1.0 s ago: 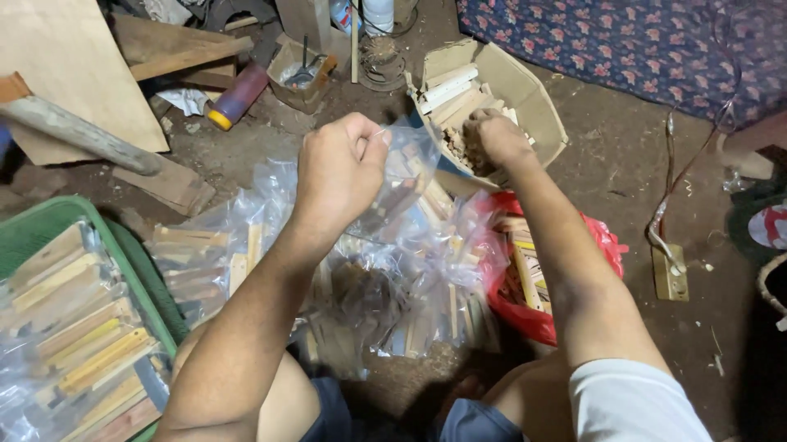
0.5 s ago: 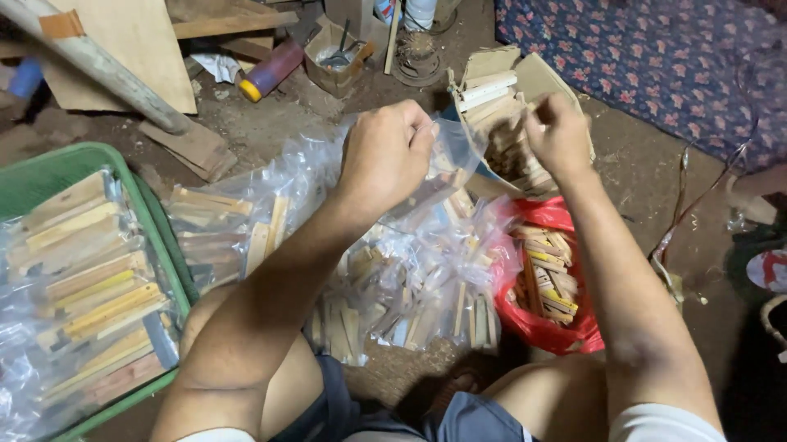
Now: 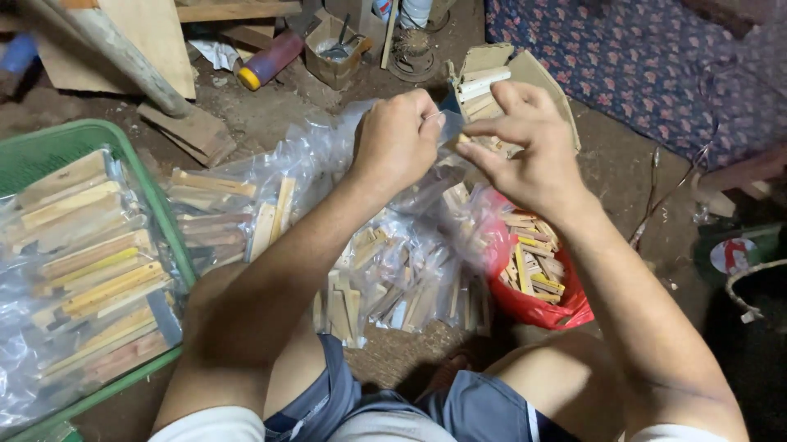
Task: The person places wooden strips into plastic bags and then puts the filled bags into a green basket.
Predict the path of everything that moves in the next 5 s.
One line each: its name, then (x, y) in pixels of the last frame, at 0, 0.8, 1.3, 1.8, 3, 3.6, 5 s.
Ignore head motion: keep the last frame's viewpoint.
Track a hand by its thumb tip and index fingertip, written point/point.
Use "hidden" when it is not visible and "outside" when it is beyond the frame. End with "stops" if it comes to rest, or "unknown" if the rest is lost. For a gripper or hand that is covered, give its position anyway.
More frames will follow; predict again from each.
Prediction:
clear plastic bag of wooden strips: (424, 172) (447, 158) (438, 157) (417, 177) (275, 233) (136, 226) (132, 281)
short pale wooden strip: hidden hidden (539, 174) (456, 137) hidden hidden hidden
left hand: (432, 122)/(431, 129) (436, 118)/(440, 125) (432, 121)/(433, 128) (423, 119)/(420, 132) (266, 168)/(249, 138) (223, 262)/(215, 234) outside
right hand: (467, 153)/(468, 133) (506, 164)/(532, 167) (548, 151)/(562, 150) (483, 145)/(491, 125) (338, 165)/(339, 157) (192, 315)/(208, 231) (248, 300)/(256, 303)

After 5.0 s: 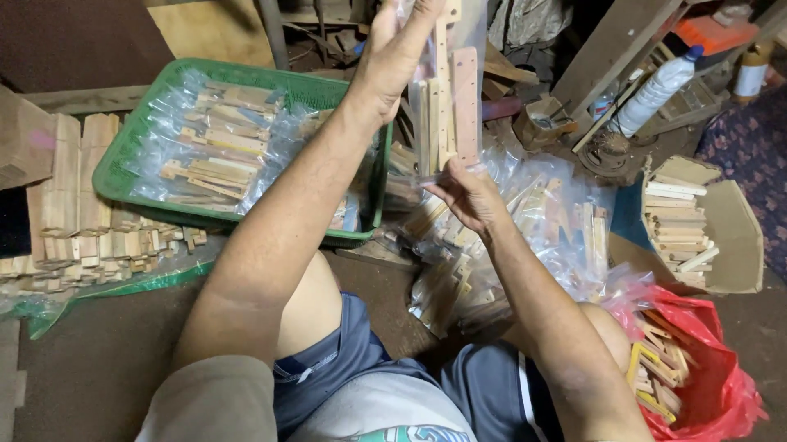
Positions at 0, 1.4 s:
clear plastic bag of wooden strips: (445, 92) (209, 175)
left hand: (430, 13)/outside (157, 157)/(144, 159)
right hand: (454, 162)/(452, 171) (258, 188)/(259, 193)

